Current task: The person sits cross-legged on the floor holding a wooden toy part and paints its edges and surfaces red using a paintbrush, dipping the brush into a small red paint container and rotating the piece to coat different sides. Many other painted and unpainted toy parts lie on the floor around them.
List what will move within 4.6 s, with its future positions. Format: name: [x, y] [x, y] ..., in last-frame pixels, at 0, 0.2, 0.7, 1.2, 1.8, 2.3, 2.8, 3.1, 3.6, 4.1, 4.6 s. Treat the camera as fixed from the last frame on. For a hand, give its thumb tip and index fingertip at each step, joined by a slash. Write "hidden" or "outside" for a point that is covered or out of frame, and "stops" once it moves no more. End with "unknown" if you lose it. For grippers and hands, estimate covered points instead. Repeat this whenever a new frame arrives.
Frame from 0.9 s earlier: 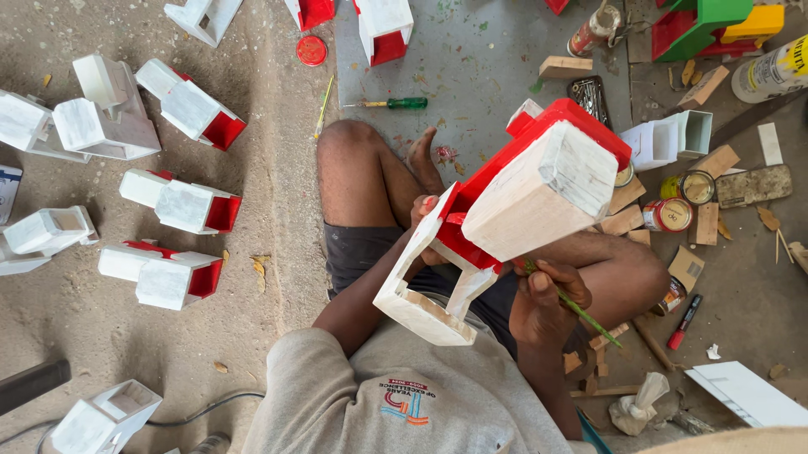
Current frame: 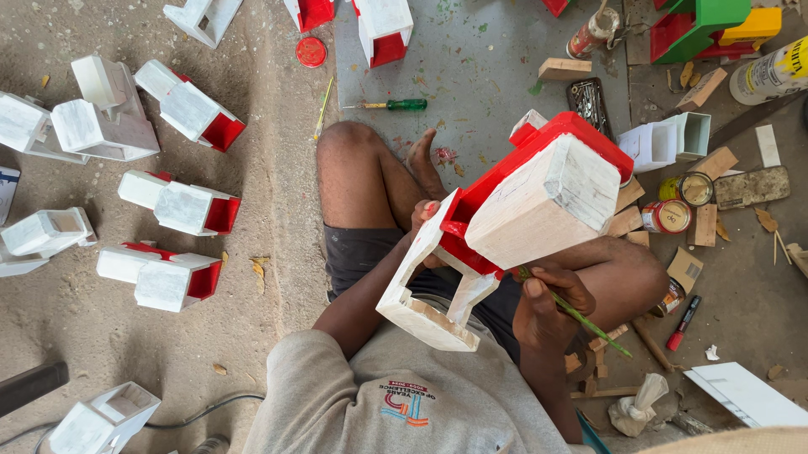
red and white wooden toy truck body: [501, 221] [502, 223] [502, 224] [504, 232] [505, 233] [505, 232] [504, 236] [503, 234] [498, 230] [483, 214] [496, 214]
right hand: [535, 284]/[537, 274] [537, 287]/[540, 274] [533, 282]/[537, 272] [545, 293]/[546, 277] [540, 291]/[542, 282] [537, 292]/[539, 280] [543, 300]/[548, 290] [535, 294]/[542, 285] [547, 303]/[550, 292] [557, 298]/[560, 289] [575, 302]/[576, 295]

